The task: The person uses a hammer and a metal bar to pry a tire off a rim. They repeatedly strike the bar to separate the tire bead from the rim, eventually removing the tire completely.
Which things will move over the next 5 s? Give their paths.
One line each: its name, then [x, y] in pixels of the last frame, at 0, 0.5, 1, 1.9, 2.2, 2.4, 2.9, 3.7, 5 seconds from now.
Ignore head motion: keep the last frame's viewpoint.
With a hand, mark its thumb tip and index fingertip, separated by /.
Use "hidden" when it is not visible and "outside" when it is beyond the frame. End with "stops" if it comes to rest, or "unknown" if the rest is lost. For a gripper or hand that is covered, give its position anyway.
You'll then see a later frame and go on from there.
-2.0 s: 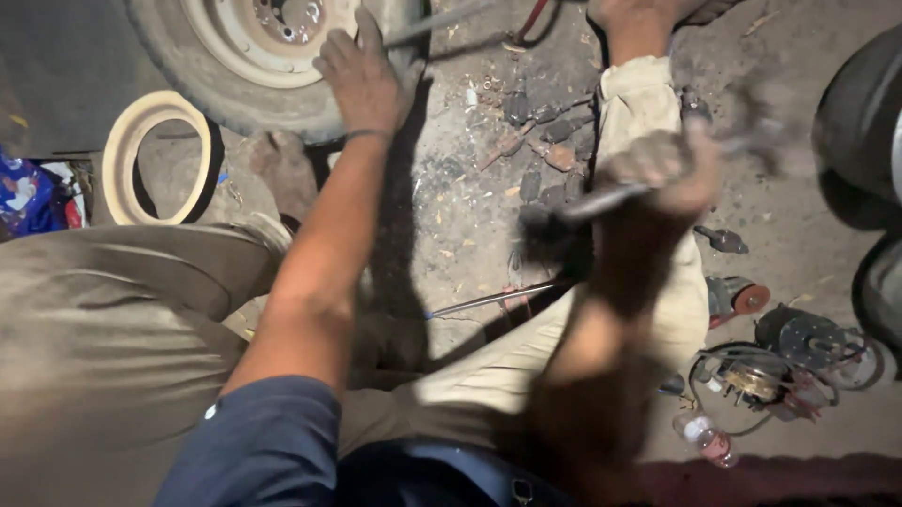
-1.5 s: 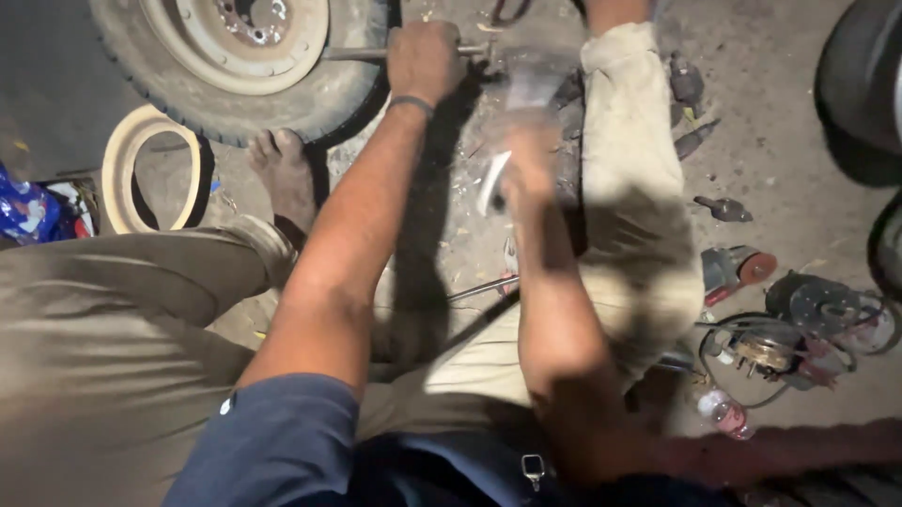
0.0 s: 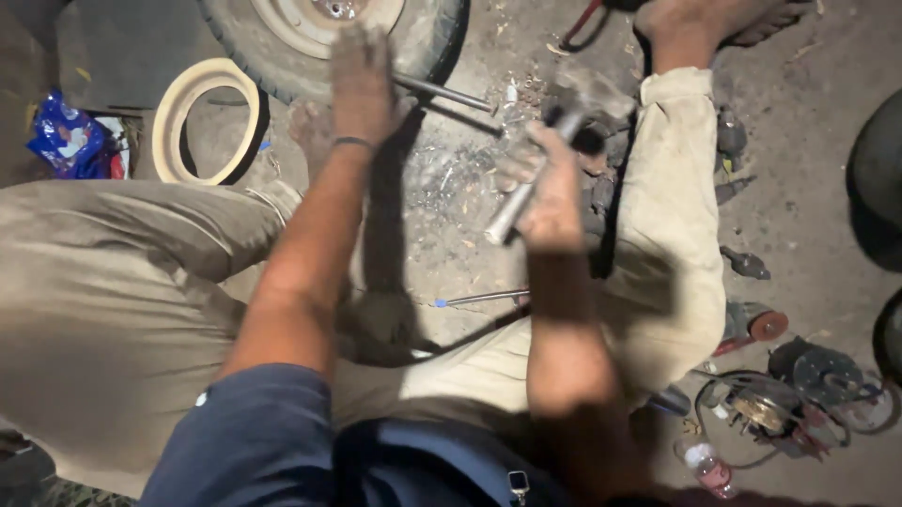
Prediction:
steel-handled hammer: [554, 144] [752, 173] [529, 150] [744, 140] [506, 178] [534, 160] [757, 172] [783, 210] [807, 242]
metal pry bar: [427, 87] [427, 87] [448, 70] [444, 78] [426, 86] [417, 84] [417, 84] [452, 94] hidden
worn rubber tire: [333, 28] [336, 43] [333, 1] [333, 1] [333, 1] outside [348, 32] [334, 37] [334, 37]
cream wheel rim with bolt holes: [330, 14] [334, 31] outside outside outside outside [346, 13] [336, 23] [336, 23]
left hand: [419, 98]/[390, 28] [458, 63]/[416, 21] [504, 55]/[501, 59] [493, 88]/[496, 90] [477, 95]/[480, 89] [408, 94]/[373, 35] [487, 51]/[450, 8] [490, 112]/[491, 112] unknown
right hand: [540, 132]/[545, 148] [767, 157]/[735, 170] [561, 132]/[546, 156] [714, 98]/[697, 130] [490, 147]/[501, 170] [523, 126]/[529, 154] [762, 143]/[734, 168] [755, 163]/[729, 172] [861, 207]/[827, 218]

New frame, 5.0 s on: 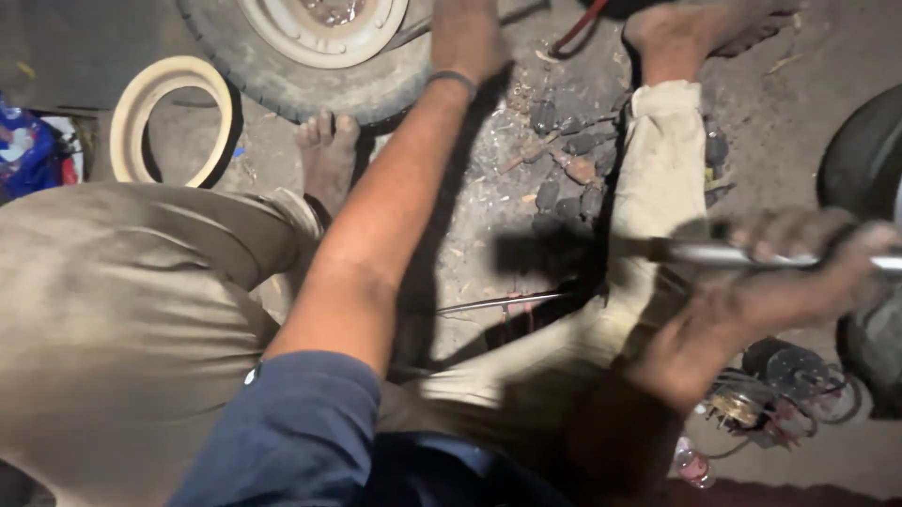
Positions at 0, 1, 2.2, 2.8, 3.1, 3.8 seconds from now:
steel-handled hammer: [803, 259] [540, 161] [487, 182] [597, 177] [783, 226] [642, 193]
metal pry bar: hidden [439, 92] [403, 95] [465, 53] [450, 74] [435, 88]
worn rubber tire: [321, 35] [321, 35] [321, 35] [327, 62] stops
cream wheel rim with bolt holes: [326, 20] [326, 20] [326, 20] [318, 43] stops
right hand: [857, 227]/[822, 236] [538, 144]/[533, 160] [472, 157]/[478, 178] [632, 142]/[618, 176] [785, 188]/[737, 203] [633, 151]/[614, 175]

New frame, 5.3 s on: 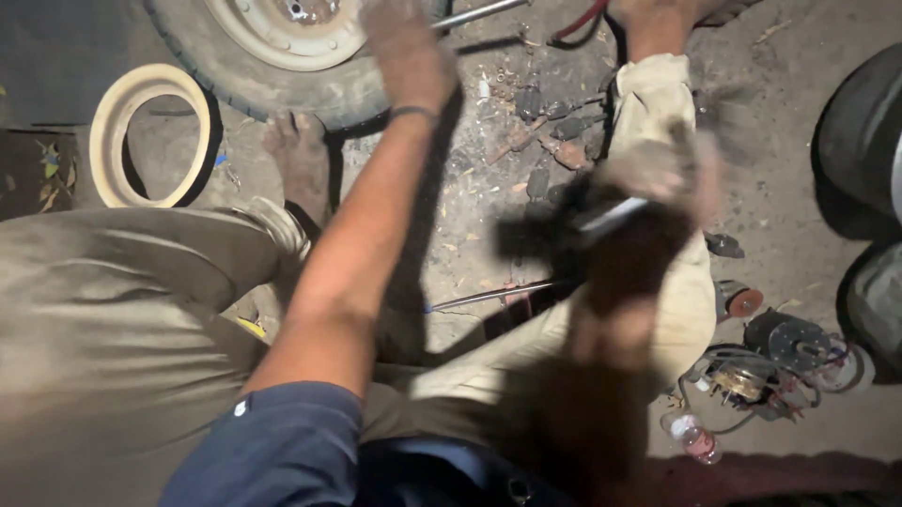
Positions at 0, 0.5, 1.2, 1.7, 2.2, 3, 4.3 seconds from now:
steel-handled hammer: [662, 183] [522, 148] [472, 165] [565, 159] [785, 216] [475, 171] [519, 165]
metal pry bar: [458, 20] [413, 73] [395, 81] [421, 77] [436, 51] [384, 83] [412, 77]
worn rubber tire: [293, 35] [298, 12] [298, 12] [311, 65] [297, 82] stops
cream wheel rim with bolt holes: [296, 20] outside outside [303, 47] [295, 61] stops
left hand: [438, 41]/outside [471, 84]/[468, 76] [411, 90]/[415, 66] [405, 101]/[348, 33] [500, 46]/[490, 39] [448, 86]/[451, 86] [452, 83]/[456, 83]
right hand: [709, 150]/[685, 187] [522, 120]/[518, 139] [451, 149]/[463, 170] [571, 128]/[571, 159] [842, 168]/[787, 182] [457, 157]/[466, 174] [503, 130]/[498, 144]

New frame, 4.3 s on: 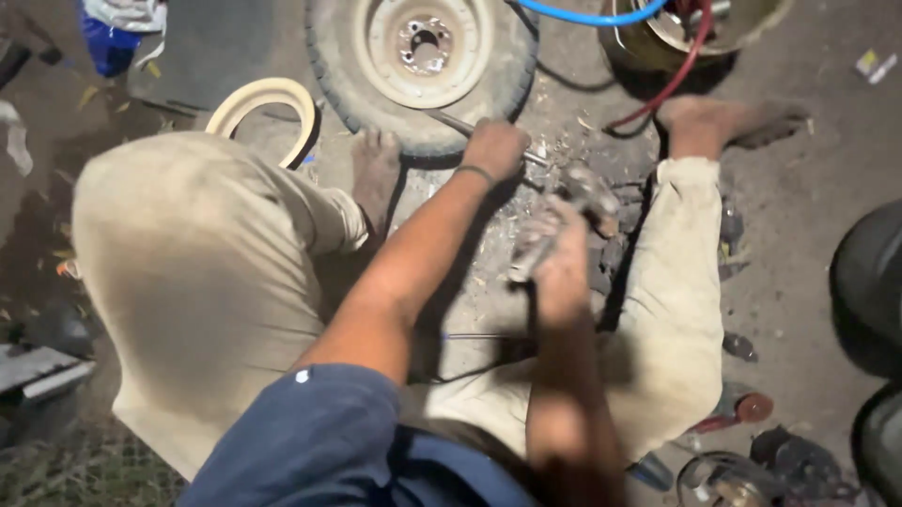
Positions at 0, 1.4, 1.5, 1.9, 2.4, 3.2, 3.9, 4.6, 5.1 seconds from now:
steel-handled hammer: [561, 225] [719, 239] [795, 287] [547, 227] [514, 232] [470, 256] [630, 203] [663, 314] [509, 218]
metal pry bar: [486, 137] [529, 108] [521, 118] [476, 143] [449, 142] [389, 112] [516, 145] [479, 140] [441, 137]
worn rubber tire: [421, 54] [421, 54] [421, 54] [421, 54] [421, 54] [393, 68] [405, 76] stops
cream wheel rim with bolt holes: [423, 42] [423, 42] [423, 42] [423, 42] [423, 42] [402, 54] [420, 57] stops
left hand: [517, 149]/[520, 150] [543, 112]/[545, 93] [569, 132]/[563, 114] [517, 167]/[518, 163] [496, 162]/[493, 164] [421, 144]/[412, 119] [534, 186]/[545, 178] [509, 152]/[510, 152] [459, 150]/[458, 146]
right hand: [554, 193]/[547, 203] [732, 218]/[710, 215] [815, 249]/[779, 260] [547, 209]/[547, 226] [510, 211]/[512, 235] [468, 241]/[470, 226] [575, 218]/[591, 221] [566, 251]/[573, 223] [499, 225]/[496, 212]

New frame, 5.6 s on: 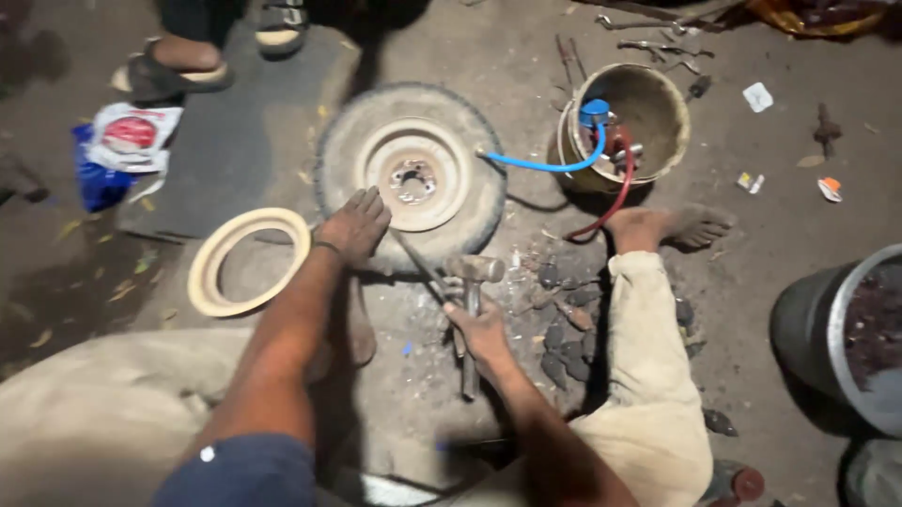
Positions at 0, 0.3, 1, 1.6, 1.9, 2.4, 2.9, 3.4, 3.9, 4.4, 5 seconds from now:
steel-handled hammer: [472, 310] [491, 301] [591, 324] [492, 299] [521, 367] [450, 296] [533, 305] [507, 293] [598, 301] [521, 290] [458, 253]
metal pry bar: [427, 279] [446, 275] [457, 261] [434, 262] [400, 258] [385, 255] [461, 251] [424, 263] [449, 323] [472, 380] [472, 380]
worn rubber tire: [410, 179] [405, 178] [393, 219] [393, 219] [393, 219] [393, 219] [393, 219] [393, 219] [412, 206] [443, 233] [392, 250]
cream wheel rim with bolt holes: [411, 176] [408, 174] [401, 203] [401, 203] [401, 203] [401, 203] [401, 203] [401, 203] [414, 194] [416, 215] [419, 241]
left hand: [382, 266]/[388, 216] [401, 251]/[408, 219] [485, 267]/[492, 263] [460, 269]/[466, 261] [434, 262]/[428, 260] [410, 268]/[410, 264] [485, 261]/[501, 246] [463, 254]/[462, 249] [435, 262]/[450, 216] [453, 230]/[452, 178] [287, 186]/[332, 184]
right hand: [450, 308]/[450, 291] [469, 299]/[472, 297] [541, 330]/[533, 332] [507, 317]/[531, 308] [472, 320]/[477, 311] [459, 322]/[472, 312] [514, 314]/[526, 309] [487, 310]/[509, 310] [550, 299]/[563, 290] [499, 292]/[497, 300] [445, 289]/[453, 297]

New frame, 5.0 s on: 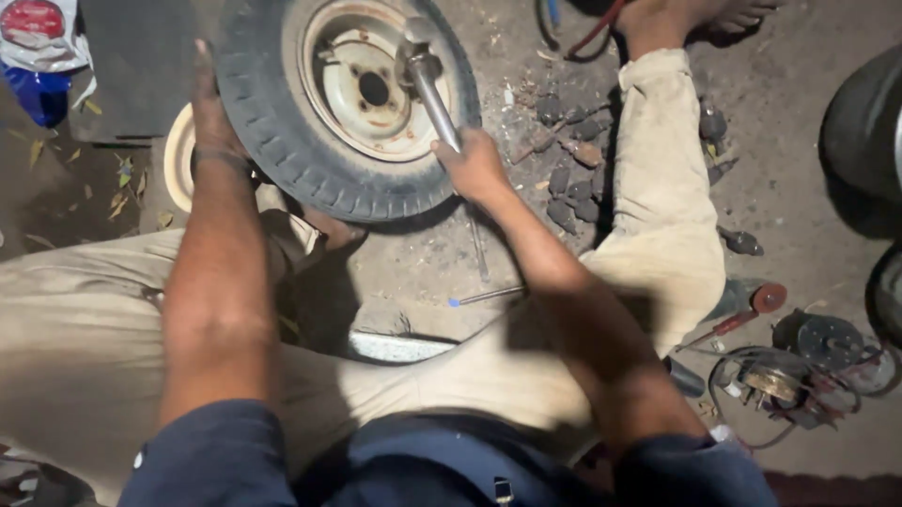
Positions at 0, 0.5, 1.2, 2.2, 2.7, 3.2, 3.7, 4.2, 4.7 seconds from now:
steel-handled hammer: [430, 92] [399, 124] [464, 123] [494, 189] [507, 218] [507, 218] [507, 218] hidden hidden
worn rubber tire: [345, 99] [336, 96] [321, 94] [400, 8] [487, 70] [443, 3] [448, 18] [403, 97] [344, 70]
cream wheel rim with bolt holes: [375, 82] [366, 82] [369, 74] [352, 127] [352, 127] [302, 124] [272, 232] [127, 261] hidden
left hand: [198, 37]/[259, 27] [200, 40]/[255, 29] [216, 31]/[259, 13] outside [44, 41]/outside [387, 133]/[362, 118] [308, 228]/[297, 240] [163, 233]/[159, 225] [247, 116]/[237, 103]
right hand: [426, 141]/[438, 149] [414, 160]/[423, 165] [476, 158]/[487, 164] [443, 31]/outside [552, 44]/[637, 24] [587, 38]/[675, 11] [585, 35]/[681, 17] [469, 32]/[571, 3] [413, 83]/[491, 15]

